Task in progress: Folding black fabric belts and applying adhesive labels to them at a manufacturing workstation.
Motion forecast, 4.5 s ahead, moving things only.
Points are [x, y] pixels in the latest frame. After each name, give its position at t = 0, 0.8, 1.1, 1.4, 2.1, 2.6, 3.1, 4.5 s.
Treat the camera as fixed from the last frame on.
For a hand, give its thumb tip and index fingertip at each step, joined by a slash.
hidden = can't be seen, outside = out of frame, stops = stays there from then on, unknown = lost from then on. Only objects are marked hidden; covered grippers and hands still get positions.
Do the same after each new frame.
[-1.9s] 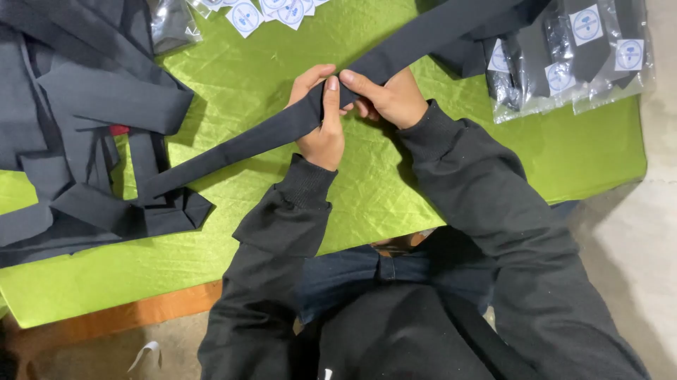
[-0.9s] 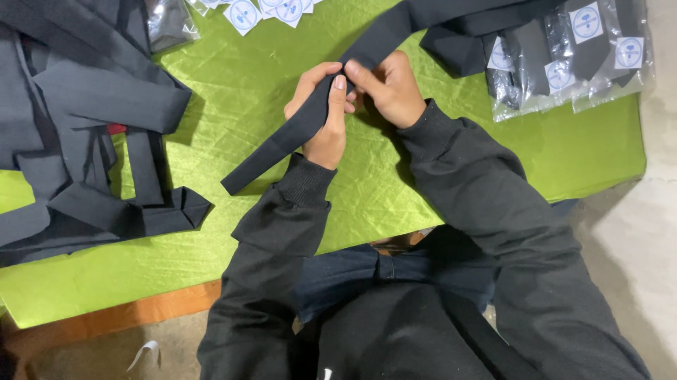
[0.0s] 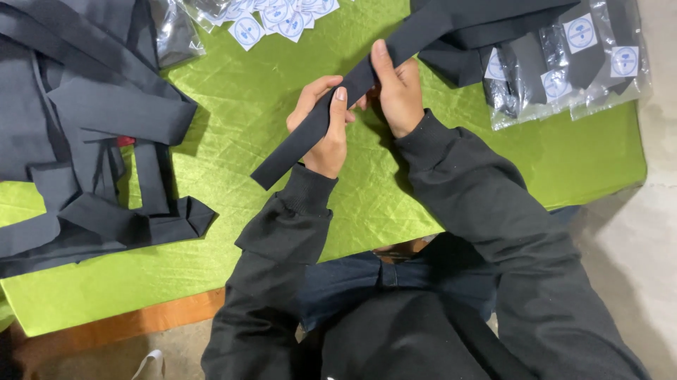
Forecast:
long black fabric belt: [404, 41] [418, 39] [417, 42] [413, 36] [408, 40] [402, 37] [338, 56] [336, 71]
left hand: [340, 91]/[340, 82] [340, 90]/[340, 80] [345, 90]/[340, 79] [342, 89]/[335, 78] [346, 90]/[346, 78] [346, 88]/[339, 76] [330, 90]/[331, 63] [304, 82]/[359, 104]
right hand: [375, 44]/[359, 89] [392, 38]/[360, 51] [379, 43]/[370, 84] [371, 51]/[353, 72] [361, 53]/[350, 83] [354, 62]/[343, 85] [353, 88]/[329, 83] [336, 89]/[348, 90]

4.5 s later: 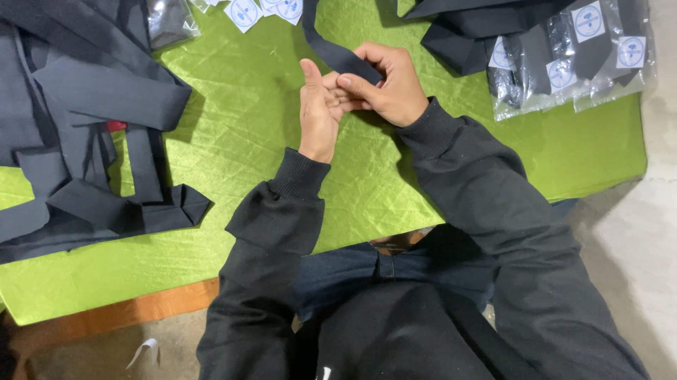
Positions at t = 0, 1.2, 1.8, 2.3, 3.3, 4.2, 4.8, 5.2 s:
long black fabric belt: [338, 56] [378, 31] [361, 42] [355, 54] [369, 61] [374, 72] [385, 33] [365, 56]
left hand: [306, 67]/[362, 91] [365, 79]/[374, 60] [366, 106]/[360, 121] [370, 86]/[373, 68] [371, 89]/[366, 108] [358, 96]/[358, 108] [363, 86]/[350, 45] [328, 95]/[352, 79]
right hand: [338, 75]/[350, 76] [373, 42]/[337, 32] [359, 55]/[354, 44] [359, 51]/[370, 69] [372, 34]/[348, 77] [372, 38]/[366, 38] [356, 54]/[341, 35] [387, 26]/[379, 29]

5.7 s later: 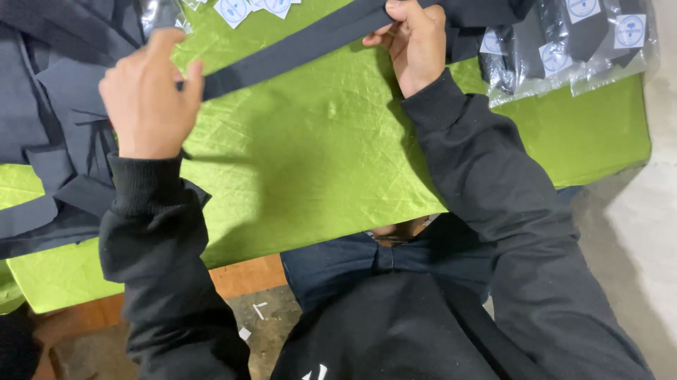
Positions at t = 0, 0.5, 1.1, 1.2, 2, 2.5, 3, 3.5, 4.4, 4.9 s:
long black fabric belt: [323, 37] [348, 33] [351, 49] [370, 44] [350, 32] [351, 52] [352, 47] [342, 50] [333, 42] [353, 41]
left hand: [196, 57]/[181, 37] [360, 65]/[350, 36] [316, 52]/[327, 15] [308, 48]/[322, 10] [332, 49]/[354, 58] [320, 49]/[333, 56] [331, 65]/[311, 42] [359, 61]/[331, 23] [314, 46]/[307, 42] [320, 54]/[322, 47]
right hand: [391, 7]/[382, 30] [380, 23]/outside [383, 12]/[338, 36] [339, 45]/[330, 28] [339, 45]/[358, 60] [371, 12]/[365, 40] [392, 7]/[386, 53] [360, 25]/[345, 40] [339, 55]/[341, 2] [408, 11]/outside

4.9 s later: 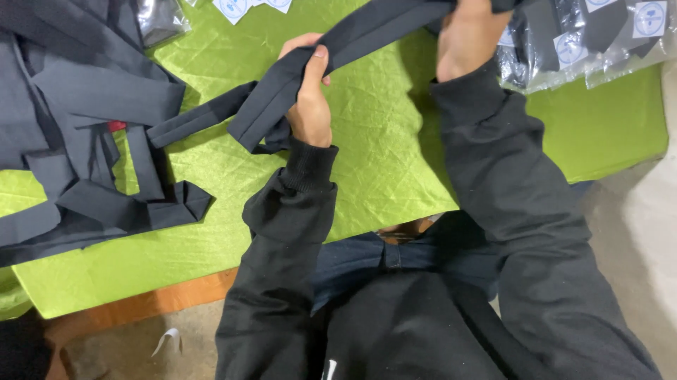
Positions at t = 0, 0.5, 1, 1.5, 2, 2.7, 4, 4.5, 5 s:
long black fabric belt: [354, 35] [311, 20] [325, 68] [326, 91] [310, 67] [319, 36] [302, 53] [311, 59] [302, 55]
left hand: [320, 50]/[322, 43] [168, 73]/[164, 61] [154, 78]/[145, 56] [205, 94]/[216, 84] [219, 87]/[213, 54] [256, 73]/[239, 26] [228, 69]/[279, 43] [220, 72]/[263, 57] [252, 61]/[221, 39]
right hand: [411, 2]/outside outside outside [261, 140]/[238, 114] [350, 11]/[322, 62] [331, 23]/outside [331, 31]/[321, 79] [371, 9]/[343, 52] [328, 36]/[333, 50]

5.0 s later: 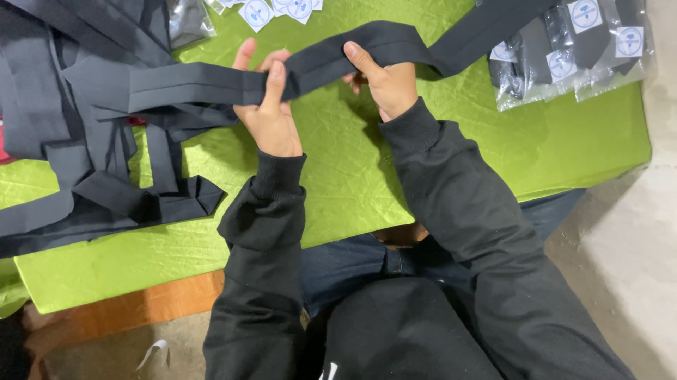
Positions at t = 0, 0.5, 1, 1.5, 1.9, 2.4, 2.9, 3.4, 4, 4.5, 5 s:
long black fabric belt: [323, 61] [355, 63] [335, 77] [358, 65] [321, 77] [326, 75] [348, 74] [345, 60] [341, 48] [345, 42] [335, 57]
left hand: [278, 64]/[249, 43] [302, 72]/[323, 56] [289, 86]/[336, 78] [294, 80]/[333, 85] [279, 75]/[330, 81] [298, 77]/[299, 57] [285, 73]/[336, 49] [248, 69]/[284, 42] [330, 76]/[333, 109] [318, 70]/[330, 93] [314, 70]/[272, 39]
right hand: [347, 46]/[350, 59] [325, 70]/[321, 41] [354, 38]/[329, 62] [328, 66]/[329, 68] [336, 59]/[316, 62] [342, 51]/[341, 64] [316, 73]/[319, 57] [372, 32]/[354, 89] [331, 59]/[334, 101] [340, 60]/[332, 92] [336, 62]/[336, 75]

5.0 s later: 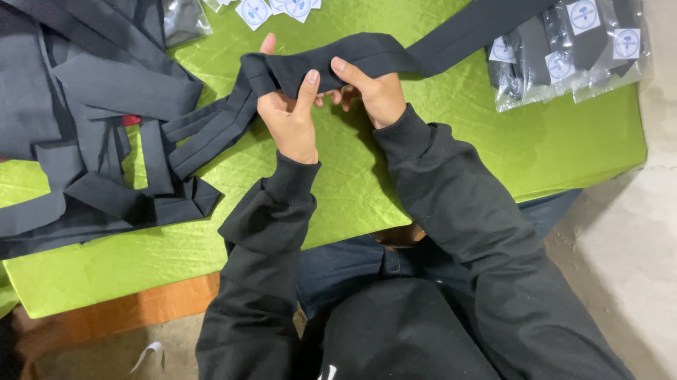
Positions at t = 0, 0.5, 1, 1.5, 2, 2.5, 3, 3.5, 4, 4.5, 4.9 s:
long black fabric belt: [333, 57] [334, 71] [356, 52] [344, 61] [346, 63] [343, 69] [342, 61] [345, 62] [354, 67] [350, 74] [353, 64]
left hand: [312, 69]/[269, 38] [313, 62]/[313, 35] [320, 58]/[322, 41] [324, 65]/[325, 46] [319, 57]/[337, 39] [304, 66]/[350, 45] [282, 64]/[330, 47] [311, 67]/[314, 51] [319, 77]/[321, 62] [321, 76]/[345, 61] [314, 72]/[337, 53]
right hand: [334, 61]/[334, 75] [335, 73]/[341, 102] [340, 57]/[342, 84] [341, 66]/[349, 53] [332, 66]/[328, 46] [357, 38]/[340, 52] [385, 30]/[390, 13] [373, 38]/[369, 44] [334, 80]/[332, 55] [371, 33]/[347, 58] [382, 29]/[376, 31]

